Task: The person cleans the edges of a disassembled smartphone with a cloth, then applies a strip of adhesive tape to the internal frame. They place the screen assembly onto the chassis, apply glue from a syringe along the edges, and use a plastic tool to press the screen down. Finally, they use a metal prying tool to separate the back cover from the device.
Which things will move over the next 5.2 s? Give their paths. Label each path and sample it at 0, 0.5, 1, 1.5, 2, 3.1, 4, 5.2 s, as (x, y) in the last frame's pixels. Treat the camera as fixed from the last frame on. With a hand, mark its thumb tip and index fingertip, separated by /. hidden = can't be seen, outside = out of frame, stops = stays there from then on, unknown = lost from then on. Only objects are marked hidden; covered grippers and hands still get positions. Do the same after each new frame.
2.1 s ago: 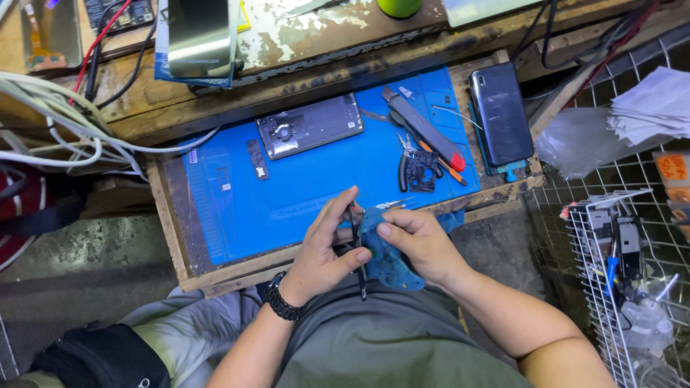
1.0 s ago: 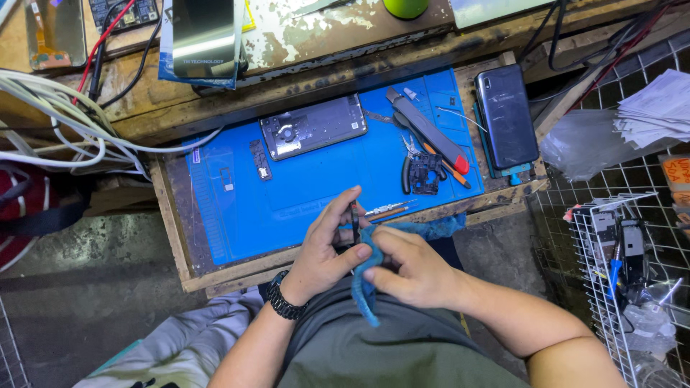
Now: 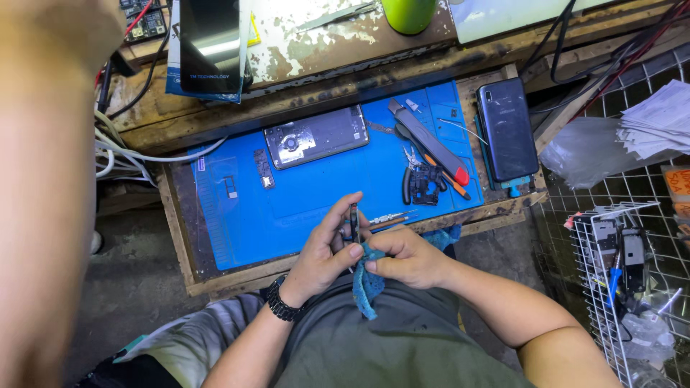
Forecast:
disassembled smartphone chassis: (355, 239) (352, 243) (353, 239) (352, 238) (354, 247) (348, 259) stops
left hand: (361, 248)/(358, 195) (368, 255)/(358, 198) (360, 249)/(357, 198) (360, 249)/(358, 198) (360, 251)/(361, 209) (352, 247)/(354, 206) stops

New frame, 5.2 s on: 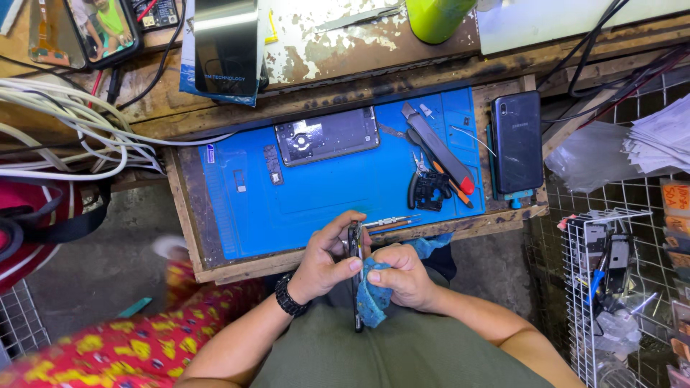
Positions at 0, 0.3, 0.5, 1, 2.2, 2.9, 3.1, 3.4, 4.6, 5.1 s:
disassembled smartphone chassis: (356, 276) (357, 277) (357, 277) (357, 277) (352, 271) (358, 265) (359, 261) (357, 264) (352, 269) (357, 269)
blue cleaning cloth: (373, 292) (375, 294) (375, 294) (379, 295) (388, 271) (374, 276) (372, 275) (373, 283) (391, 261) (380, 268)
right hand: (372, 274)/(381, 285) (374, 275)/(383, 287) (376, 274)/(385, 286) (378, 276)/(380, 285) (414, 258)/(402, 259) (376, 285)/(375, 256) (368, 281)/(370, 265) (367, 275)/(364, 276) (410, 250)/(393, 235) (373, 269)/(365, 245)

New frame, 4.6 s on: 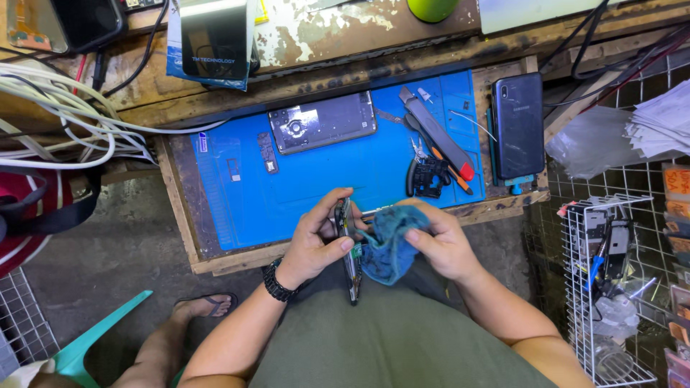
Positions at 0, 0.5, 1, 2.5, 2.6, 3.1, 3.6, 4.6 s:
disassembled smartphone chassis: (349, 253) (355, 253) (356, 254) (348, 253) (349, 253) (348, 251) (349, 252) (332, 248)
blue cleaning cloth: (389, 246) (378, 253) (379, 263) (369, 264) (370, 265) (372, 264) (373, 264) (394, 258)
left hand: (353, 242)/(352, 190) (360, 244)/(356, 190) (362, 246)/(359, 193) (353, 244)/(353, 194) (352, 244)/(353, 195) (353, 244)/(353, 196) (353, 245)/(353, 196) (327, 230)/(337, 186)
right hand: (408, 234)/(391, 219) (371, 253)/(363, 229) (365, 254)/(372, 257) (359, 250)/(361, 255) (358, 251)/(362, 255) (363, 251)/(364, 252) (364, 250)/(366, 253) (392, 233)/(391, 230)

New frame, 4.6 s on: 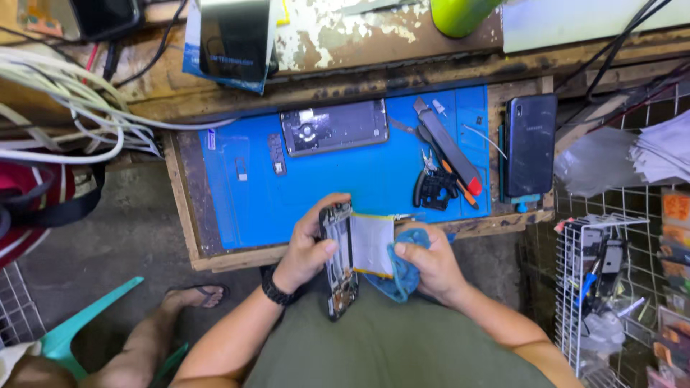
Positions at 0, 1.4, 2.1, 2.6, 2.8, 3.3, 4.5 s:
disassembled smartphone chassis: (339, 261) (313, 253) (310, 251) (324, 251) (328, 250) (328, 251) (323, 247)
blue cleaning cloth: (399, 272) (406, 258) hidden hidden hidden hidden hidden
silver phone battery with yellow edges: (372, 245) (344, 227) (341, 222) (356, 223) (356, 215) (354, 216) (352, 210)
left hand: (336, 243)/(346, 198) (298, 243)/(301, 187) (293, 241)/(294, 183) (311, 245)/(314, 182) (322, 244)/(318, 184) (322, 246)/(316, 187) (305, 245)/(307, 182)
right hand: (398, 247)/(397, 244) (424, 281)/(413, 270) (426, 239)/(457, 220) (397, 234)/(395, 191) (365, 215)/(357, 203) (362, 213)/(359, 205) (366, 209)/(360, 193)

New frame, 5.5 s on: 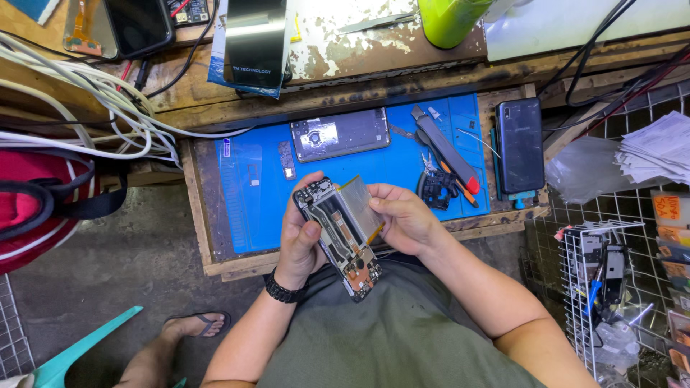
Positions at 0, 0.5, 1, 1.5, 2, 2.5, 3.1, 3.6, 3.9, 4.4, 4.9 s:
disassembled smartphone chassis: (337, 237) (340, 240) (320, 243) (308, 246) (310, 245) (309, 244) (312, 250) (317, 247) (328, 215) (358, 199) (357, 205)
silver phone battery with yellow edges: (361, 210) (364, 212) (381, 191) (381, 182) (368, 189) (367, 190) (376, 69) (365, 52) stops
left hand: (312, 225)/(320, 174) (309, 225)/(324, 168) (289, 235)/(303, 173) (276, 238)/(290, 177) (279, 237)/(294, 178) (280, 237)/(293, 178) (282, 243)/(295, 182) (289, 239)/(299, 180) (302, 227)/(288, 166) (317, 228)/(296, 187) (351, 212)/(341, 177)
right hand: (374, 199)/(358, 193) (375, 202)/(354, 195) (397, 189)/(389, 173) (389, 178)/(382, 164) (373, 193)/(362, 171) (375, 194)/(360, 166) (380, 95)/(371, 77) (365, 108)/(364, 76) (379, 217)/(372, 190) (394, 167)/(392, 139) (365, 169)/(361, 146)

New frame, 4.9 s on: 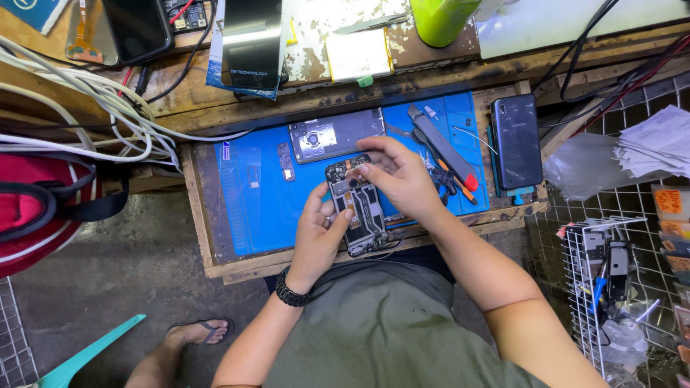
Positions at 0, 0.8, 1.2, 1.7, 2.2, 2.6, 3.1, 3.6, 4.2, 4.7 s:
disassembled smartphone chassis: (357, 205) (343, 198) stops
left hand: (351, 212)/(340, 178) (321, 217)/(321, 179) (321, 203)/(322, 182) (324, 204)/(319, 184) (326, 204)/(319, 184) (327, 205)/(316, 182) (325, 203)/(317, 182) (343, 214)/(310, 169) (349, 215)/(324, 175) (347, 216)/(322, 177)
right hand: (363, 169)/(359, 146) (338, 227)/(339, 198) (344, 226)/(336, 219) (342, 214)/(341, 209) (342, 207)/(344, 204) (343, 201)/(348, 200) (342, 218)/(340, 193) (350, 217)/(353, 212) (354, 200)/(355, 199) (362, 182)/(364, 182)

